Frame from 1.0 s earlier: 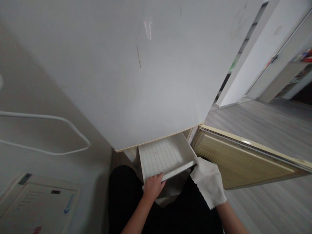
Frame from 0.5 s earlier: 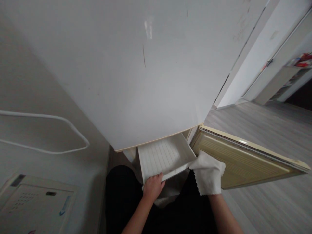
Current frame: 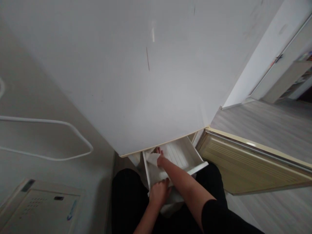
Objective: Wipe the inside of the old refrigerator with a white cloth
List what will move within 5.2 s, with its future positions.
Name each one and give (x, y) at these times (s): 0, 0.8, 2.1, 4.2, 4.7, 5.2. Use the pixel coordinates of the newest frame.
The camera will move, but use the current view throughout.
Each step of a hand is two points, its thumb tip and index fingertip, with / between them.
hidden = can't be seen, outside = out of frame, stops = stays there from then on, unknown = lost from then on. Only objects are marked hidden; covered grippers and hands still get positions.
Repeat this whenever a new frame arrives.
white cloth: (154, 158) (166, 154) (161, 157) hidden hidden (191, 154)
left hand: (168, 188)/(167, 183) (167, 189)/(167, 183) (162, 185)/(157, 174) (161, 183)/(151, 170) (160, 184)/(153, 171) (161, 184)/(156, 172)
right hand: (152, 163)/(152, 154) (165, 155)/(170, 143) (164, 176)/(160, 153) unknown

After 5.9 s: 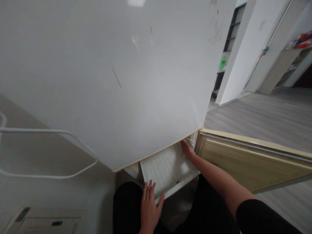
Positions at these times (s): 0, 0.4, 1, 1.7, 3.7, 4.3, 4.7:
white cloth: hidden hidden (189, 146) (164, 199) (162, 203) (186, 189) (209, 169)
left hand: (161, 196)/(156, 185) (162, 198)/(159, 192) (163, 197)/(160, 193) (142, 195)/(146, 189) (151, 195)/(149, 189) (152, 194)/(149, 189) (154, 193)/(149, 189)

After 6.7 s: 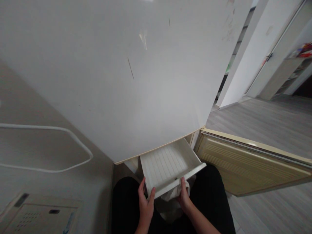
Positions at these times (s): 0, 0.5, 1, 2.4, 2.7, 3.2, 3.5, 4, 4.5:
white cloth: (175, 191) (201, 173) (166, 198) (199, 172) (177, 177) (163, 185) (172, 180) (186, 172) (173, 150)
white plastic fridge drawer: (170, 166) (169, 166) (171, 166) (170, 166) (169, 166) (169, 166) (168, 166) (168, 164) (162, 155)
left hand: (152, 188)/(143, 180) (152, 188)/(145, 181) (148, 186)/(145, 180) (150, 188)/(147, 183) (149, 187)/(147, 183) (146, 187)/(147, 184) (157, 198)/(155, 189) (172, 184)/(173, 181) (162, 156)/(166, 158)
right hand: (182, 178)/(175, 179) (195, 162)/(193, 162) (163, 182)/(155, 185) (187, 172)/(190, 168) (164, 200)/(167, 184) (162, 199)/(161, 189) unknown

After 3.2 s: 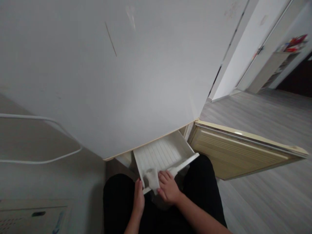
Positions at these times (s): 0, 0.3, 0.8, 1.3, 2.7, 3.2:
white cloth: (157, 177) (166, 172) (180, 163) (167, 143) (166, 166) (165, 168)
white plastic fridge drawer: (163, 158) (162, 159) (162, 157) (156, 148) stops
left hand: (140, 180)/(142, 177) (152, 190)/(149, 182) (167, 176)/(168, 172) (155, 150)/(160, 151) (162, 165)/(160, 165) (161, 166)/(157, 165)

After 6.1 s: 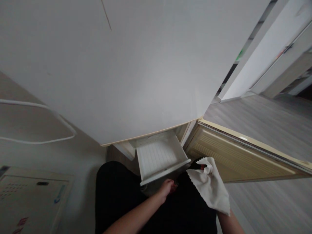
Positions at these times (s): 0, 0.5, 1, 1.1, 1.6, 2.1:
white cloth: hidden hidden (145, 165) (146, 163) (158, 152) (152, 159)
left hand: (174, 179)/(174, 182) (155, 179)/(150, 173) (156, 190)/(150, 177) (156, 191)/(151, 177) stops

